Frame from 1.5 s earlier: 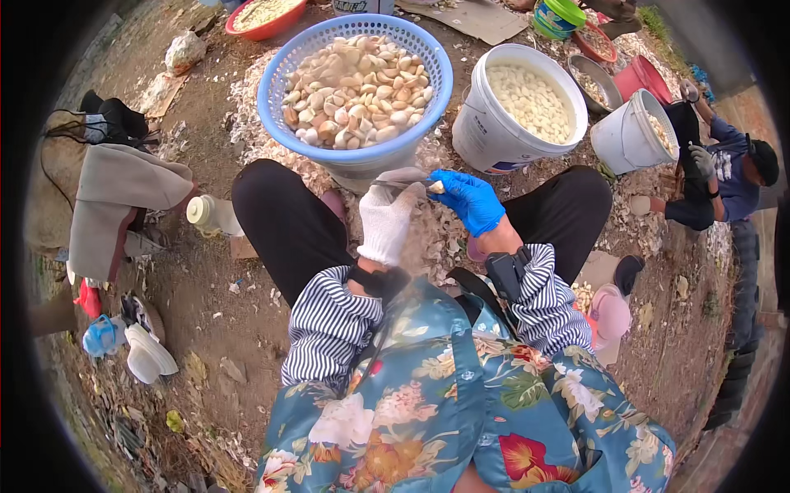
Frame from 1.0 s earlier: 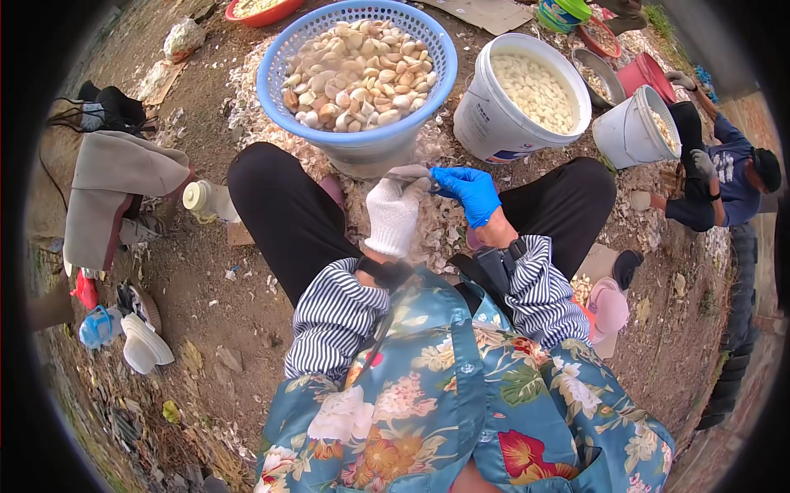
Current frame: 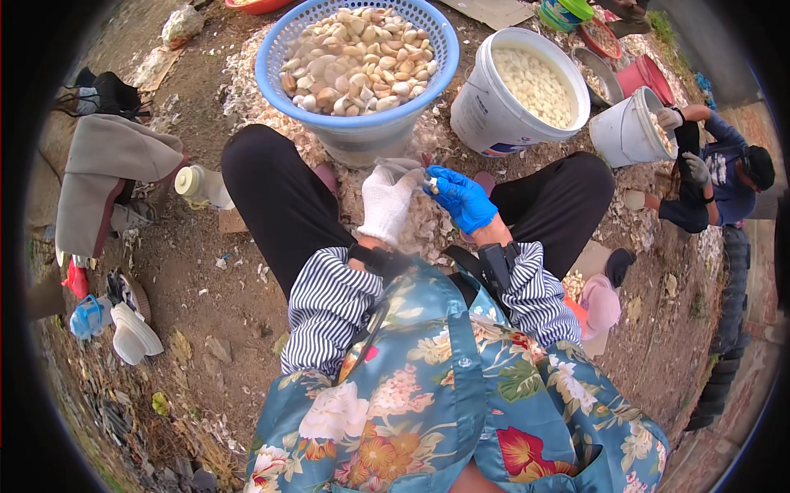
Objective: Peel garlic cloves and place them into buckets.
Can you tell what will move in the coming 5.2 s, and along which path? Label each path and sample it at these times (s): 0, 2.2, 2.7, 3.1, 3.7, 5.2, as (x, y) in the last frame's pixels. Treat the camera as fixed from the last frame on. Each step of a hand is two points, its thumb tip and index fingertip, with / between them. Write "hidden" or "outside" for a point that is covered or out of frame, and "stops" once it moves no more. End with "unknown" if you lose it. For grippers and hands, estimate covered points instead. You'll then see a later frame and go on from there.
small metal peeling knife: (402, 171) (394, 175) (395, 180) (395, 181) (407, 187) hidden
garlic clove: (433, 185) (431, 192) (430, 196) (427, 191) (454, 181) hidden
left hand: (415, 171)/(413, 164) (400, 174)/(397, 171) (402, 177)/(404, 175) (397, 177)/(400, 174) (401, 177)/(407, 176) (424, 187)/(424, 185)
right hand: (441, 183)/(432, 168) (440, 189)/(430, 179) (438, 191)/(428, 182) (438, 179)/(426, 178) (460, 167)/(441, 166) (394, 63)/(389, 61)

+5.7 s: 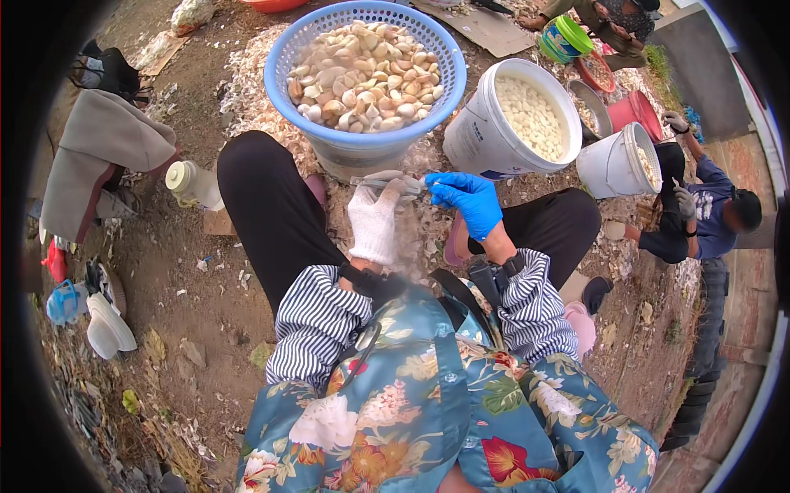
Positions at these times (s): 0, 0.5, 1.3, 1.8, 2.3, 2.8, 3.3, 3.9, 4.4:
small metal peeling knife: (393, 185) (385, 192) (394, 196) (393, 203) (392, 205) (416, 215) (412, 217) (404, 208) (404, 208)
garlic clove: (423, 184) (428, 196) (428, 201) (421, 207) (445, 193) (428, 205) (425, 210) (426, 204) (428, 204)
left hand: (398, 180)/(399, 173) (390, 185)/(391, 181) (401, 191)/(403, 185) (396, 195)/(399, 193) (398, 202)/(396, 201) (422, 212)/(418, 213) (420, 210)/(418, 210) (415, 204)/(417, 205) (414, 201)/(415, 202)
right hand: (438, 190)/(433, 178) (428, 199)/(432, 175) (429, 209)/(431, 177) (421, 212)/(421, 183) (454, 194)/(451, 182) (438, 199)/(433, 190) (431, 209)/(425, 201) (433, 211)/(429, 195) (430, 211)/(426, 195)

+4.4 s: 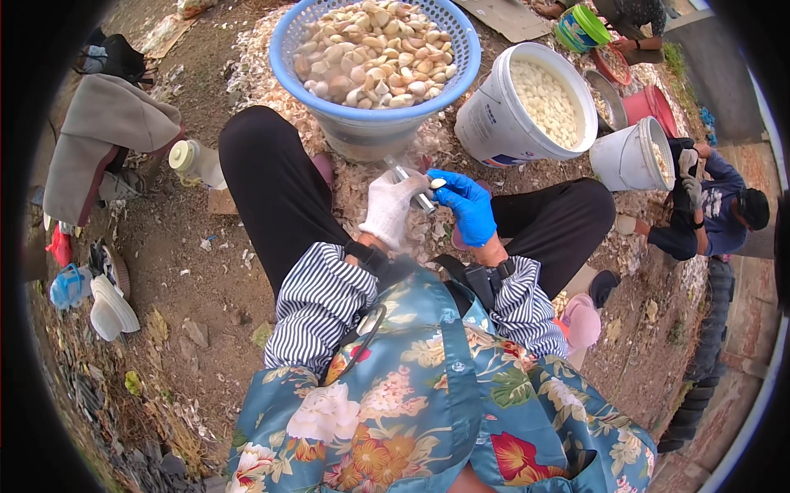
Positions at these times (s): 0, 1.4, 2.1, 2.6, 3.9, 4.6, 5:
small metal peeling knife: (412, 187) (425, 204) (414, 170) hidden (394, 172) (410, 178) (401, 178)
garlic clove: hidden hidden (456, 182) hidden (438, 195) stops
left hand: (423, 181)/(424, 181) (423, 173)/(432, 187) (426, 177)/(426, 165) (435, 196)/(440, 185) (400, 169)/(400, 164) (417, 178)/(416, 171) (405, 177)/(406, 172)
right hand: (439, 191)/(435, 174) (419, 65)/(422, 59) (466, 178)/(456, 169) (452, 181)/(445, 181) (444, 191)/(434, 187) (444, 193)/(437, 186) (448, 190)/(438, 179)

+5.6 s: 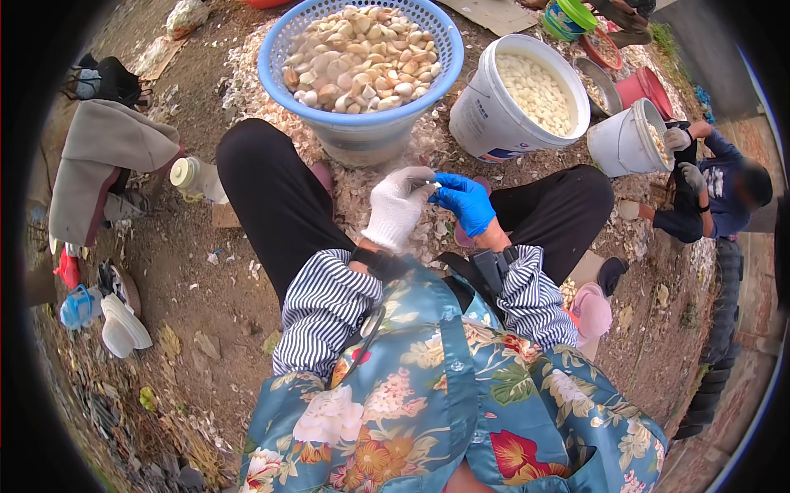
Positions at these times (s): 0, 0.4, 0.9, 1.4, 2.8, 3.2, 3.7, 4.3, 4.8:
small metal peeling knife: (388, 173) (383, 169) (400, 178) (401, 182) (407, 174) (402, 178) (405, 183) (427, 201) (418, 189)
garlic clove: (436, 186) (433, 188) (435, 188) (434, 190) (442, 185) (430, 189) (461, 162) hidden hidden
left hand: (428, 187)/(429, 173) (395, 172)/(392, 169) (403, 175)/(405, 168) (401, 176)/(405, 171) (414, 173)/(413, 165) (414, 177)/(414, 171) (414, 187)/(415, 185) (431, 191)/(428, 195) (421, 189)/(421, 190)
right hand: (440, 191)/(433, 176) (441, 195)/(433, 180) (440, 188)/(432, 178) (440, 191)/(430, 179) (450, 179)/(437, 171) (438, 184)/(427, 179) (469, 163)/(466, 152) (445, 39)/(436, 29) (405, 43)/(405, 43)

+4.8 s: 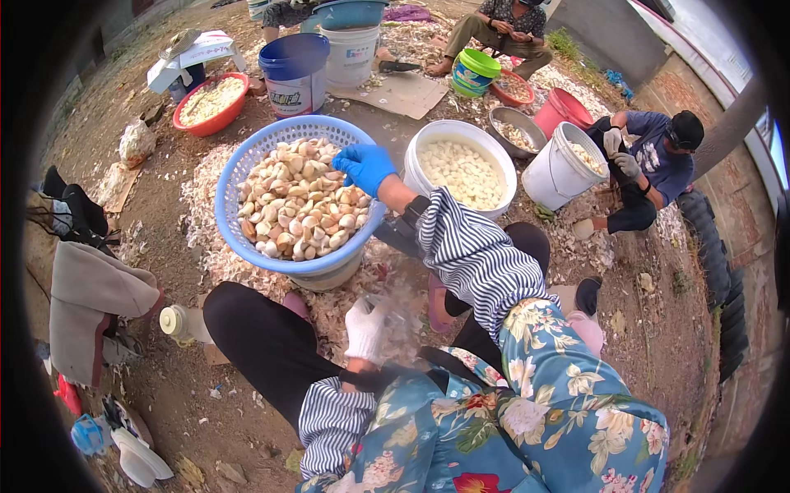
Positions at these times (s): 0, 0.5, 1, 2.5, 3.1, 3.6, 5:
small metal peeling knife: (384, 302) (372, 294) (370, 295) (368, 308) (363, 301) (348, 307) (362, 299)
garlic clove: hidden (407, 284) (399, 293) (397, 307) (390, 315) (385, 322) (400, 308)
left hand: (387, 301)/(388, 301) (369, 290)/(371, 284) (380, 295)/(379, 285) (369, 303)/(373, 300) (368, 292)/(369, 291) (352, 300)/(348, 303) (363, 293)/(361, 289)
right hand: (338, 171)/(339, 169) (413, 279)/(403, 270) (405, 291)/(393, 283) (400, 311)/(388, 293) (393, 298)/(385, 297) (388, 320)/(378, 315) (405, 303)/(392, 297)

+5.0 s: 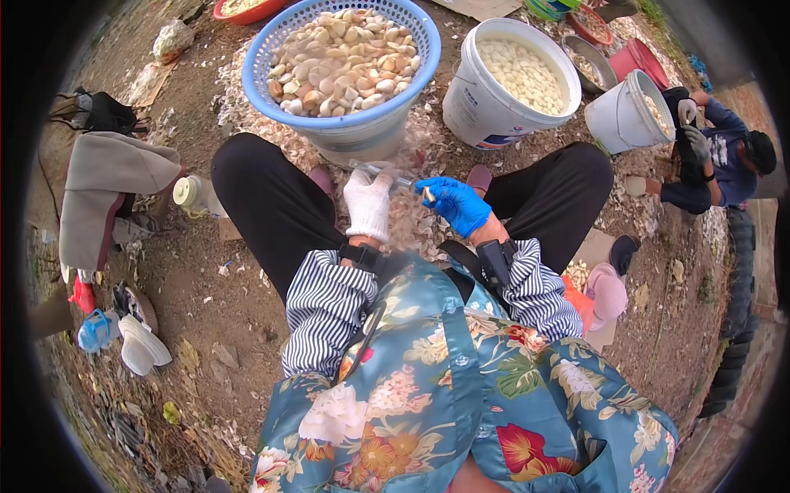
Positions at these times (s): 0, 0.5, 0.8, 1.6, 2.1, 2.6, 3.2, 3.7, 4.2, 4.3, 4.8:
small metal peeling knife: (389, 176) (398, 178) (389, 179) (407, 185) (405, 185) hidden hidden (384, 177) (394, 183) (394, 182) (398, 171)
garlic clove: (428, 195) (424, 194) (425, 192) (425, 187) (459, 167) hidden hidden hidden hidden hidden hidden
left hand: (390, 170)/(389, 166) (402, 174)/(402, 169) (393, 173)/(395, 169) (397, 172)/(406, 169) (404, 180)/(410, 178) (399, 180)/(403, 181) (415, 177)/(417, 177) (405, 174)/(405, 173) (400, 175)/(401, 173) (399, 176)/(401, 173) (406, 174)/(402, 164)
right hand: (435, 190)/(423, 181) (428, 192)/(421, 184) (432, 185)/(421, 172) (435, 181)/(418, 173) (467, 157)/(450, 160) (499, 37)/(505, 30) (380, 87)/(380, 79) (403, 127)/(408, 127) (443, 170)/(432, 171) (440, 173)/(431, 175) (435, 181)/(426, 167)

